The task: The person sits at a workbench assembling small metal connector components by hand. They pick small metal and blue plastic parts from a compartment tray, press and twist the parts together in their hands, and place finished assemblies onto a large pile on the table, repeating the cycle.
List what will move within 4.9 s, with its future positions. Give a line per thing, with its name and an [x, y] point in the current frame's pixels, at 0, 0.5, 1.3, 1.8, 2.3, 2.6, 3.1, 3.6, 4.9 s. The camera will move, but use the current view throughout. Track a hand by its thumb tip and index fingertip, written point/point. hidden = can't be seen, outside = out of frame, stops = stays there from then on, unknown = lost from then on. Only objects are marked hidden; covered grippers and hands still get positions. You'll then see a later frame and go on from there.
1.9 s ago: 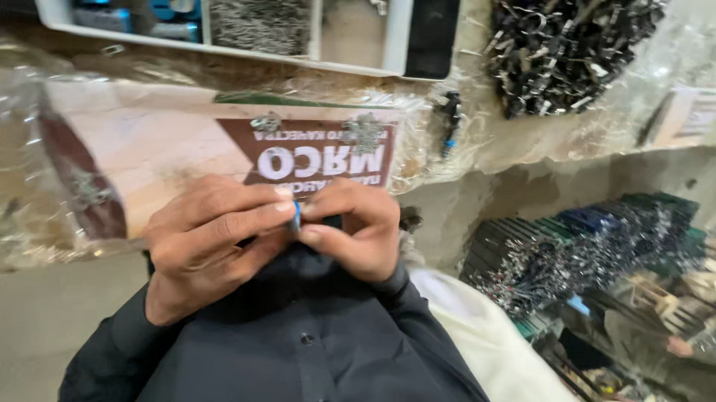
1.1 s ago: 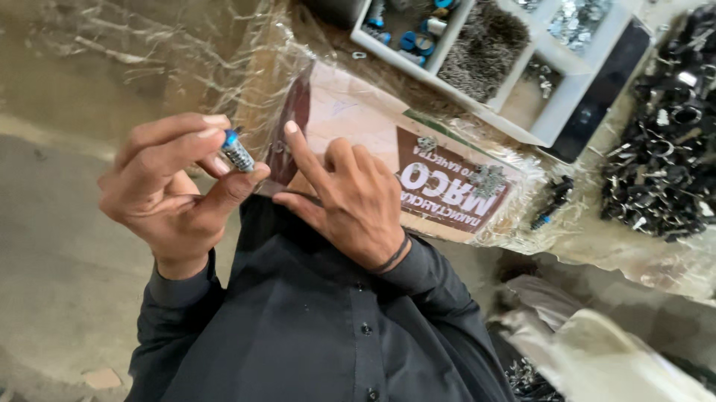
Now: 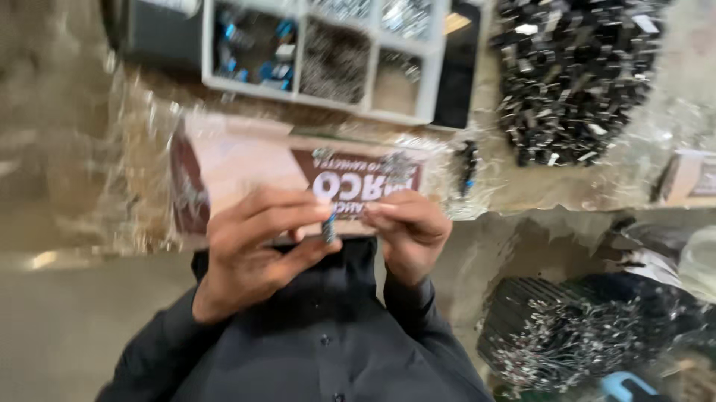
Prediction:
blue-capped metal lock cylinder: [329, 229] [343, 231] [352, 213] [363, 196] [366, 191] [390, 202] [359, 198] [353, 205] [341, 209]
black keys on ring with attached cylinder: [468, 165] [468, 165] [468, 165] [464, 163] [486, 172] [425, 219] [407, 202] [387, 208] [367, 209]
left hand: [327, 245]/[320, 213] [338, 242]/[336, 212] [336, 218]/[350, 200] [355, 203]/[359, 183] [359, 201]/[364, 181] [363, 207]/[369, 188] [352, 207]/[358, 187] [342, 206]/[346, 191] [334, 212]/[334, 195]
right hand: [377, 212]/[381, 205] [351, 238]/[358, 233] [445, 185]/[463, 173] [462, 161]/[468, 149] [495, 180]/[506, 172] [459, 209]/[450, 197] [408, 194]/[408, 181] [380, 198]/[379, 190] [367, 201]/[365, 192]

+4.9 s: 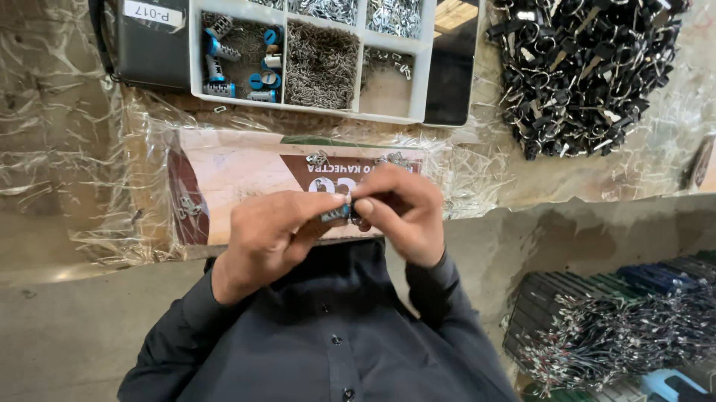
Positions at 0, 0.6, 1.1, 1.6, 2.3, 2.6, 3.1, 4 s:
black keys on ring: hidden hidden hidden hidden outside [543, 144] [480, 165] [475, 149]
left hand: [328, 217]/[327, 199] [280, 182]/[268, 171] [275, 182]/[267, 173] [280, 170]/[269, 159] [307, 177]/[303, 166] [255, 134]/[255, 123] [226, 55]/[211, 53] [334, 120]/[328, 72]
right hand: [363, 204]/[360, 195] outside unknown

